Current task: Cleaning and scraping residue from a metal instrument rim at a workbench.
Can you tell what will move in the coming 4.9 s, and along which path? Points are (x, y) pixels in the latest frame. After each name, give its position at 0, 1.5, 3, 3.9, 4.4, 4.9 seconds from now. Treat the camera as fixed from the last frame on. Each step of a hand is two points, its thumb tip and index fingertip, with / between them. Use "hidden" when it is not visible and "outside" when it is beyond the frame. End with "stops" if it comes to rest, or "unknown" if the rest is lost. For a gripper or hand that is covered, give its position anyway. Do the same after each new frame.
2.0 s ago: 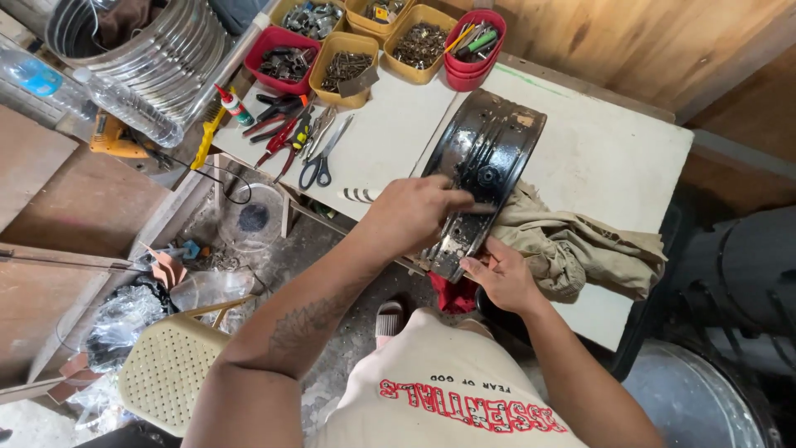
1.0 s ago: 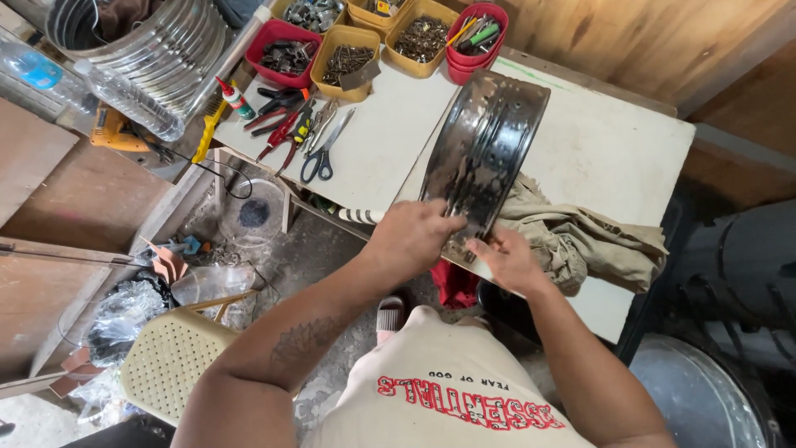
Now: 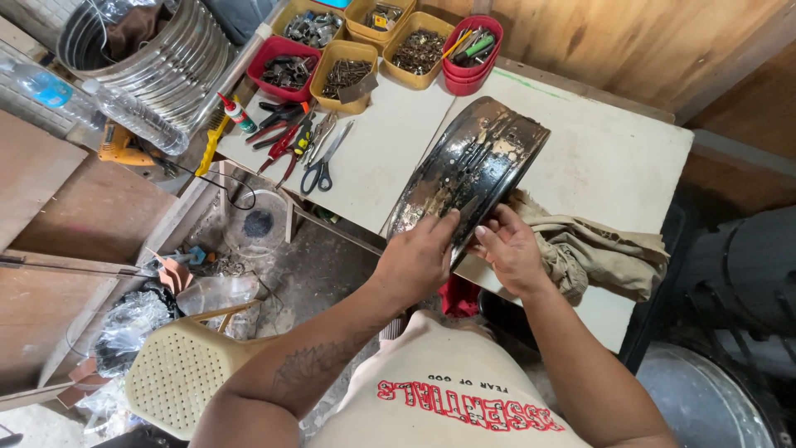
scraping knife with striped handle: (450, 214) (447, 242) (424, 175) (442, 231) (440, 212) (431, 237)
left hand: (445, 242)/(459, 215) (425, 271)/(441, 246) (403, 196)/(423, 172) (429, 238)/(437, 236) (422, 222)/(431, 218) (416, 243)/(425, 242)
right hand: (476, 227)/(478, 208) (494, 211)/(495, 194) (455, 275)/(477, 294) (505, 231)/(494, 232) (509, 226)/(494, 247) (498, 227)/(497, 212)

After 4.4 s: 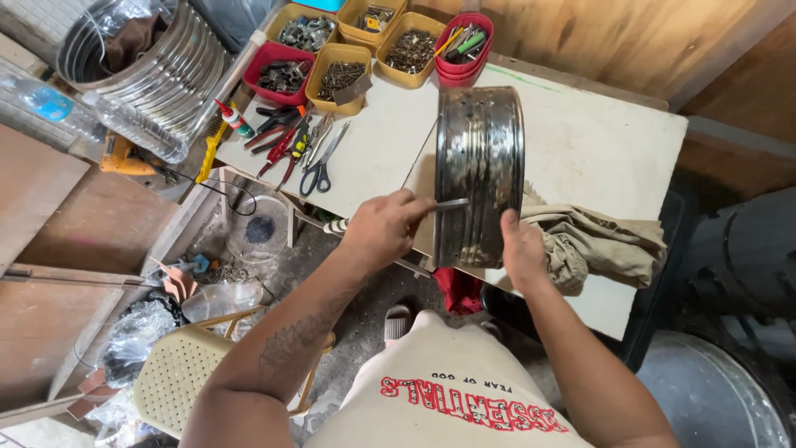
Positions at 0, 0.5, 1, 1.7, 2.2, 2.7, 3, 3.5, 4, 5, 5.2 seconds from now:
black metal drum shell with peeling paint: (479, 174) (469, 168) (467, 163) (464, 154) (479, 181) (479, 178) (480, 180) (477, 176) (478, 174) (472, 167) (472, 166)
scraping knife with striped handle: (438, 205) (430, 231) (434, 193) (426, 232) (441, 210) (438, 219) (439, 217) (435, 205) (438, 226) (407, 198) (410, 202)
left hand: (420, 216)/(430, 212) (415, 238)/(425, 236) (414, 206)/(423, 201) (413, 242)/(415, 239) (415, 240)/(439, 212) (417, 239)/(429, 223) (420, 227)/(433, 219) (411, 222)/(429, 208) (420, 240)/(431, 228) (402, 217)/(403, 201) (404, 222)/(409, 207)
right hand: (508, 219)/(494, 241) (497, 219)/(495, 205) (494, 222)/(491, 209) (494, 223)/(491, 223) (519, 201)/(507, 199) (491, 231)/(488, 227) (498, 240)/(496, 260) (514, 185)/(508, 186) (509, 185)/(501, 181) (479, 201)/(473, 194) (481, 200)/(475, 195)

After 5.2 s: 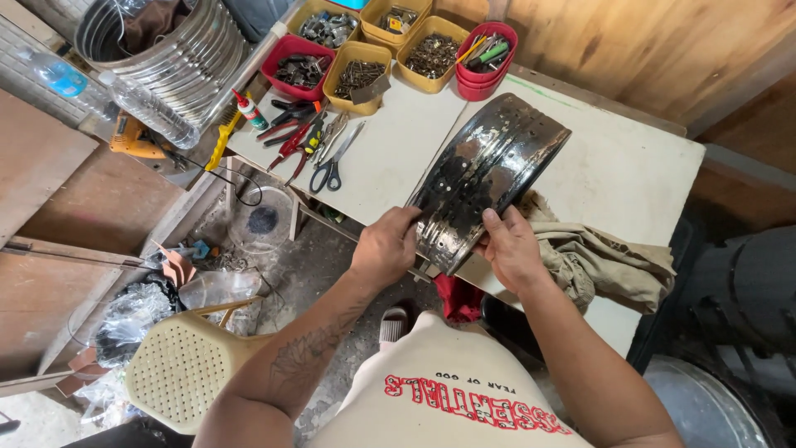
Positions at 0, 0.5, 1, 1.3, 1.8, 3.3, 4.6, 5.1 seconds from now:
scraping knife with striped handle: (423, 209) (425, 211) (421, 230) (433, 239) (433, 235) (423, 228) (430, 197) (439, 203)
left hand: (415, 229)/(422, 215) (415, 234)/(423, 214) (417, 239)/(421, 225) (430, 255)/(436, 242) (432, 252)/(437, 237) (430, 249)/(429, 238) (422, 216)/(424, 198) (436, 223)/(440, 201)
right hand: (494, 213)/(488, 207) (497, 211)/(491, 209) (501, 205)/(495, 206) (502, 208)/(495, 208) (506, 210)/(498, 208) (513, 209)/(504, 205) (476, 234)/(485, 256) (479, 235)/(485, 255)

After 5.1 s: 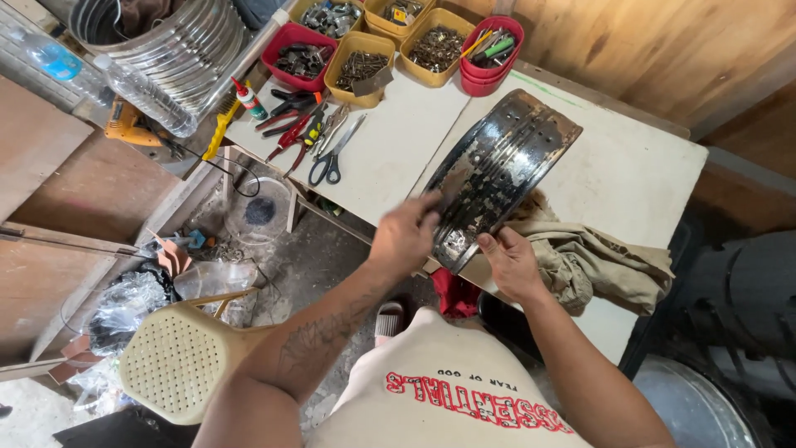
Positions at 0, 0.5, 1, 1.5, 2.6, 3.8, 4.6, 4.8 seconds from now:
scraping knife with striped handle: (442, 199) (453, 196) (464, 204) (462, 204) (438, 177) (473, 217) (458, 194) (469, 201)
left hand: (438, 219)/(443, 197) (445, 217)/(450, 195) (453, 221)/(463, 201) (453, 224)/(461, 200) (433, 193)/(436, 171) (463, 239)/(471, 217) (453, 214)/(460, 191) (458, 225)/(465, 202)
right hand: (480, 232)/(486, 253) (479, 235)/(486, 254) (481, 236)/(486, 254) (476, 239)/(486, 259) (477, 232)/(486, 255) (477, 218)/(487, 245) (498, 220)/(511, 243) (489, 225)/(490, 228)

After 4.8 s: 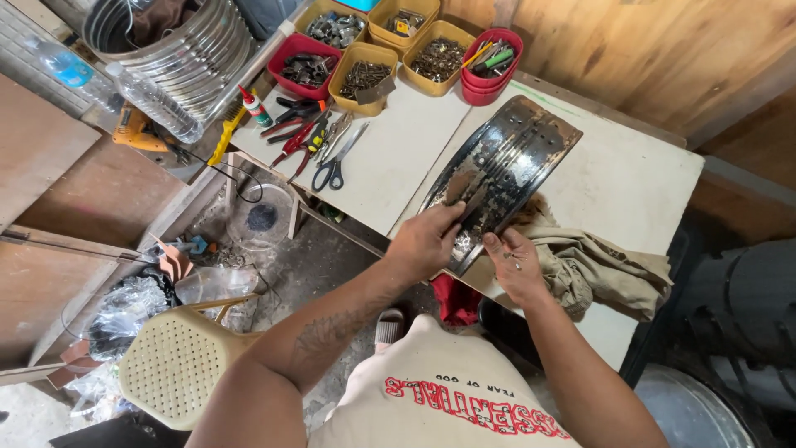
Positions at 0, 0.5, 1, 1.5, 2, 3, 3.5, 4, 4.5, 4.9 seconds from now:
black metal drum shell with peeling paint: (502, 178) (502, 178) (500, 181) (497, 174) (494, 173) (500, 177) (495, 178) (495, 176) (478, 219) (508, 168)
scraping knife with striped handle: (469, 208) (445, 203) (434, 198) (458, 224) (470, 228) (471, 217) (449, 218) (431, 223) (448, 222) (446, 210)
crumpled khaki cloth: (593, 266) (593, 266) (593, 266) (593, 266) (593, 266) (593, 266) (593, 266) (607, 225) (506, 124) (692, 225)
left hand: (458, 231)/(465, 208) (434, 218)/(439, 198) (431, 217)/(432, 196) (455, 244)/(454, 224) (461, 247)/(466, 225) (451, 220)/(476, 209) (418, 222)/(446, 216) (424, 224)/(433, 218) (440, 222)/(447, 216) (436, 214)/(443, 207)
right hand: (488, 232)/(490, 236) (487, 231)/(512, 251) (492, 234)/(489, 240) (495, 225)/(490, 234) (500, 206)/(496, 229) (509, 201)/(492, 228) (485, 317)/(478, 288) (641, 235)/(650, 235) (546, 192)/(534, 164) (696, 232)/(720, 219)

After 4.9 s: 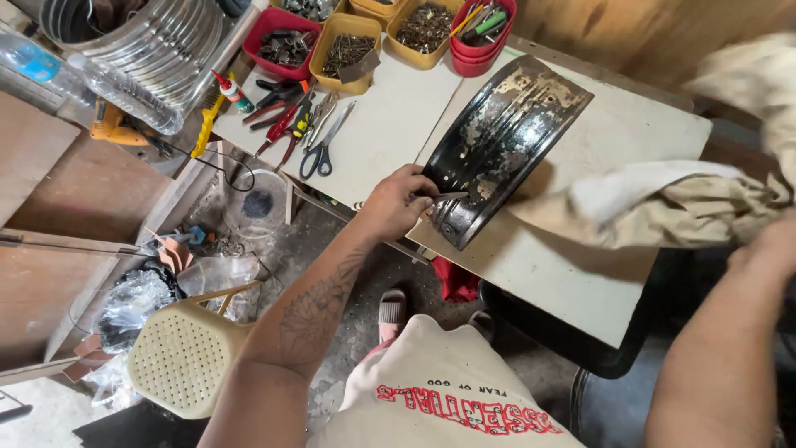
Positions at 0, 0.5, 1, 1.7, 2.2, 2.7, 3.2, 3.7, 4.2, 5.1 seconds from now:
black metal drum shell with peeling paint: (504, 149) (511, 139) (505, 147) (496, 155) (491, 151) (492, 151) (485, 160) stops
scraping knife with striped handle: (439, 198) (453, 182) (445, 193) (424, 174) (444, 191) (432, 179) (416, 182) (423, 188) (431, 196) (423, 175)
crumpled khaki cloth: (703, 199) (446, 280) (626, 278) (573, 254) stops
left hand: (429, 202)/(435, 195) (440, 186)/(448, 178) (437, 195)/(444, 192) (415, 188)/(420, 174) (443, 208)/(444, 190) (431, 193)/(436, 175) (414, 198)/(418, 183) (425, 202)/(430, 184) (430, 213)/(442, 192) (423, 188)/(427, 172)
right hand: (706, 205)/(733, 190) (434, 289)/(436, 284) (687, 305)/(698, 313) (521, 224)/(527, 198) (478, 205)/(483, 200) (479, 209)/(483, 202) (461, 233)/(461, 232) (459, 230)/(456, 224) (461, 229)/(459, 224) (456, 231)/(457, 230)

